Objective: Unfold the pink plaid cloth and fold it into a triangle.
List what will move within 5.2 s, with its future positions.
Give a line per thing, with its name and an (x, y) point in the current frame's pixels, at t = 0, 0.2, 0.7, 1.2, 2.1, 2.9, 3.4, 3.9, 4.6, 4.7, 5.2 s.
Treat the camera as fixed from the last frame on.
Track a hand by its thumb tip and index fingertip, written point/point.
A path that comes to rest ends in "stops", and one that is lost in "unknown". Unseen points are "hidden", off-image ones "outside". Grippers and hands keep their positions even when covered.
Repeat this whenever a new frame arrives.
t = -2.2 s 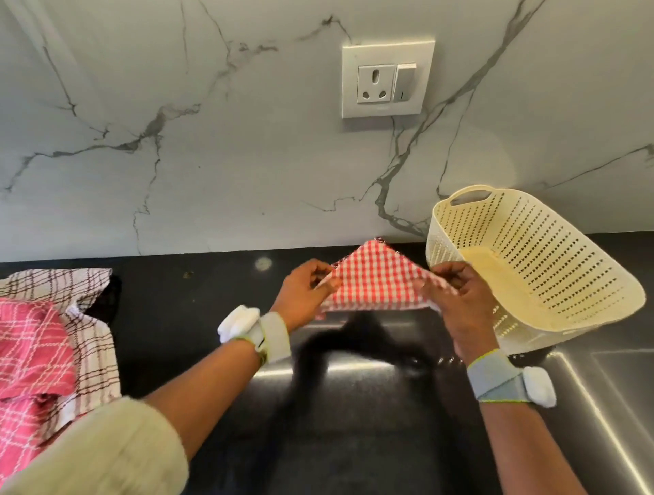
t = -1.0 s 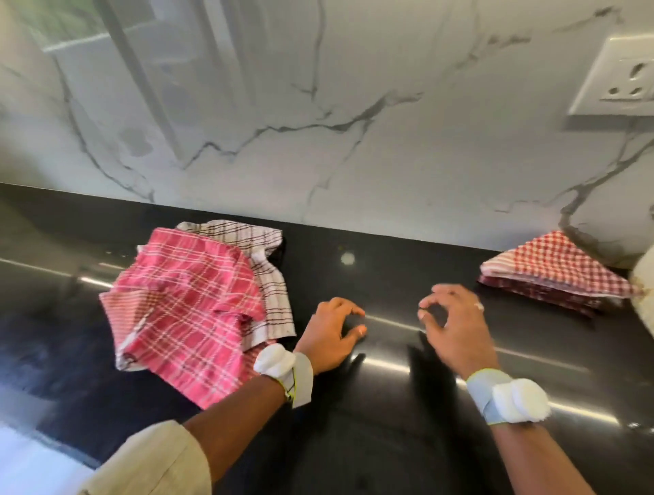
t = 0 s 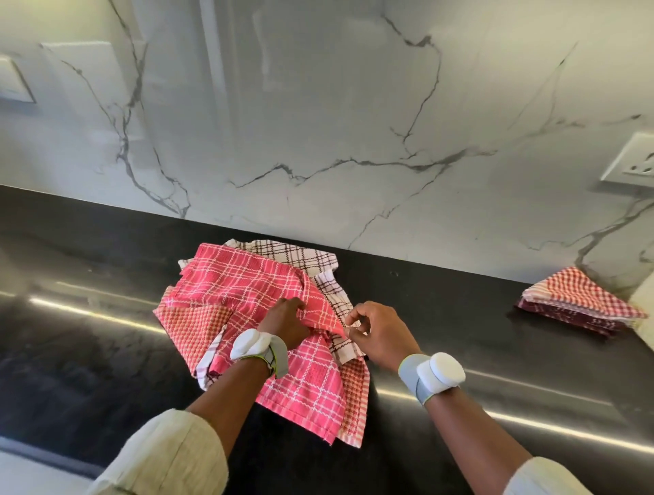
pink plaid cloth: (271, 316) (269, 314) (316, 310) (569, 250) (458, 392) (455, 415) (456, 401) (480, 413) (496, 409) (492, 412) (513, 398)
left hand: (309, 328)/(305, 313) (313, 288)/(319, 284) (474, 181)/(459, 184) (511, 180)/(507, 170) (407, 376)/(411, 366) (538, 366)/(524, 336) (563, 361)/(534, 338) (518, 338)/(507, 318) (437, 364)/(412, 332) (430, 366)/(405, 333) (424, 369)/(399, 332)
right hand: (343, 330)/(346, 328) (338, 316)/(344, 284) (475, 198)/(469, 206) outside (479, 365)/(487, 342) (589, 374)/(607, 362) (615, 384)/(625, 381) (524, 339)/(526, 320) (455, 374)/(463, 347) (454, 379)/(463, 351) (419, 353)/(410, 329)

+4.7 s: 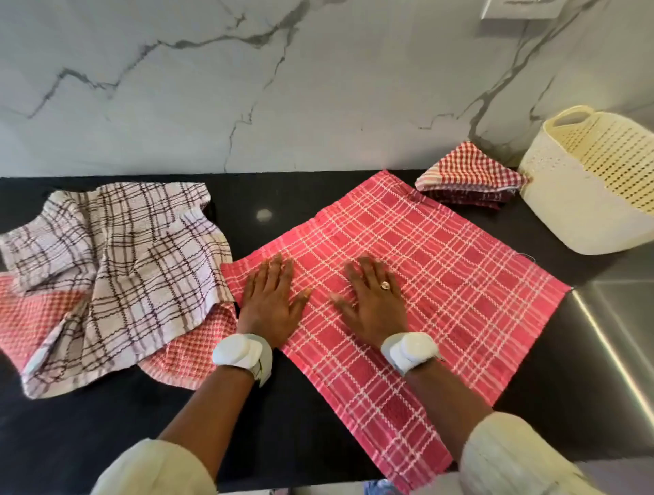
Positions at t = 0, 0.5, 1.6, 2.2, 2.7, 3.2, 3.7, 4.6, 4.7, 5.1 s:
pink plaid cloth: (393, 306) (407, 289) (384, 307) stops
left hand: (308, 289)/(287, 259) (304, 293)/(277, 260) (316, 237)/(292, 217) (271, 265)/(253, 242) (350, 294)/(331, 261) (364, 301)/(346, 269) (364, 286)/(358, 257) (438, 242)/(417, 212) stops
right hand: (337, 295)/(350, 262) (299, 277)/(291, 253) (345, 230)/(355, 197) (310, 328)/(342, 289) (346, 370)/(360, 329) (418, 384)/(426, 349) (419, 316)/(445, 285) (478, 280)/(508, 262) (464, 266)/(487, 246) (481, 271)/(502, 250)

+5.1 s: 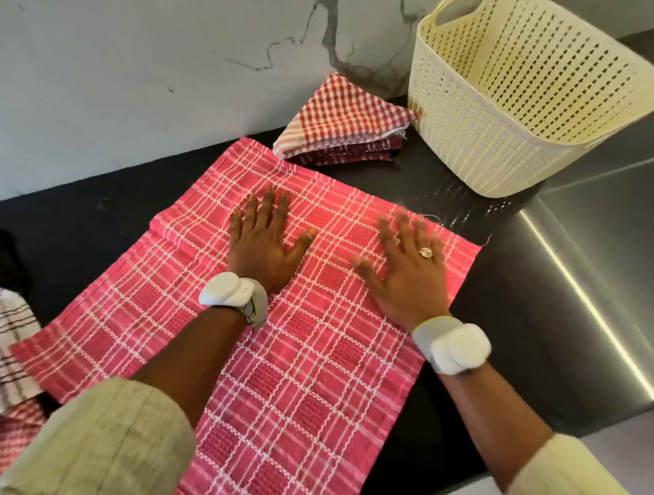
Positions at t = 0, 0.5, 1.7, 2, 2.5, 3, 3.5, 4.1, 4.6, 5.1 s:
pink plaid cloth: (266, 327) (266, 327) (264, 370) (286, 357) (293, 329) (293, 321) (277, 314) (303, 283) stops
left hand: (309, 230)/(283, 191) (268, 350)/(227, 301) outside (216, 466)/(207, 465) (208, 286)/(205, 309) (188, 245)/(188, 264) (200, 236)/(187, 226) (316, 230)/(286, 192) (284, 272)/(274, 232) (173, 360)/(135, 325)
right hand: (365, 258)/(392, 218) (311, 370)/(340, 299) outside (340, 420)/(329, 419) (284, 258)/(294, 268) (285, 214)/(294, 226) (282, 212)/(286, 193) (385, 267)/(410, 221) (308, 268)/(303, 235) (247, 293)/(264, 238)

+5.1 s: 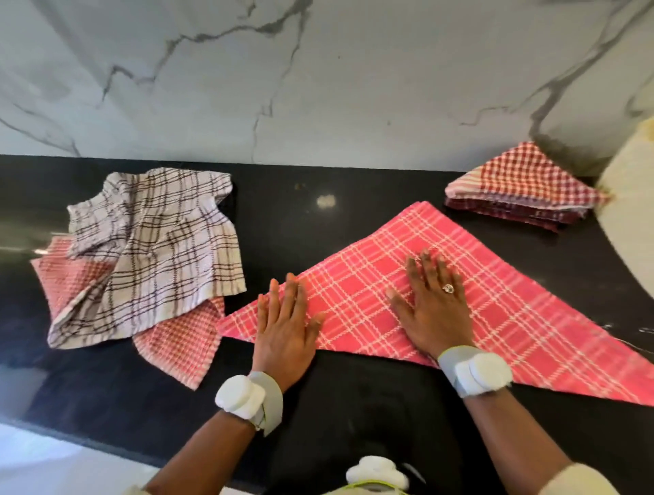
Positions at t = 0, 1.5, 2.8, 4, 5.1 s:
pink plaid cloth: (409, 301) (342, 299) (418, 298) (432, 298) (441, 263)
left hand: (321, 315)/(301, 279) (267, 313)/(273, 297) (418, 317)/(391, 253) (424, 308)/(404, 264) (399, 301)/(393, 283)
right hand: (389, 292)/(413, 256) (353, 292)/(349, 275) (466, 292)/(483, 253) (472, 282)/(479, 284) (436, 299)/(449, 268)

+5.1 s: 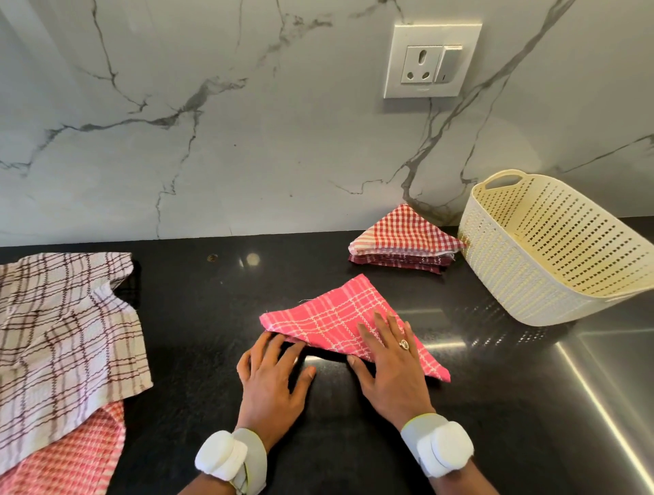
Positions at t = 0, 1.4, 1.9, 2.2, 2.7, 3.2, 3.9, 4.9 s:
pink plaid cloth: (347, 322) (367, 326) (367, 326) (367, 326) (352, 319) (373, 327) (361, 323) (354, 329)
left hand: (319, 364)/(312, 346) (356, 324)/(352, 294) (344, 332)/(336, 298) (318, 336)/(306, 299) (316, 335)/(304, 302) (360, 360)/(357, 348) (368, 364)/(357, 340) (345, 344)/(334, 313)
right hand: (352, 354)/(361, 321) (385, 342)/(401, 303) (360, 325)/(366, 294) (356, 314)/(359, 283) (380, 326)/(397, 300) (391, 265)/(390, 256) (407, 358)/(381, 329) (358, 348)/(354, 322)

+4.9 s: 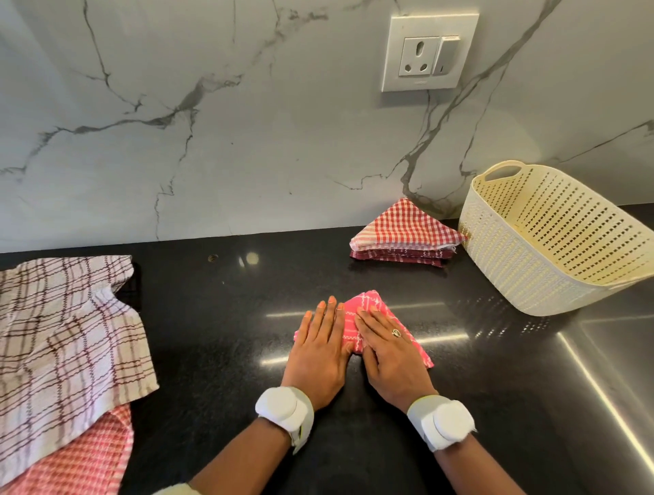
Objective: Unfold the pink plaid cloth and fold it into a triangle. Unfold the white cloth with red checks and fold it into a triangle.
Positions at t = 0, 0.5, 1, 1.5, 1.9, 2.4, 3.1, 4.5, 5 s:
pink plaid cloth: (360, 325) (361, 327) (399, 297) (416, 225) (414, 212) (405, 220) (401, 226) stops
white cloth with dark red checks: (69, 347) (69, 347) (69, 347) (69, 347) (69, 347) (69, 347) (69, 347) (239, 193) (239, 386)
left hand: (350, 339)/(337, 310) (350, 333)/(329, 298) (376, 300)/(370, 284) (395, 220)/(382, 217) (397, 209)/(383, 211) (395, 219)/(377, 231) (190, 378)/(191, 369) (74, 67)/(60, 57) (148, 327)/(170, 326)
right hand: (364, 344)/(358, 318) (379, 352)/(384, 313) (421, 319)/(414, 298) (437, 231)/(449, 221) (432, 217)/(446, 202) (410, 233)/(400, 213) (225, 346)/(210, 332) (306, 125)/(257, 120) (236, 372)/(246, 371)

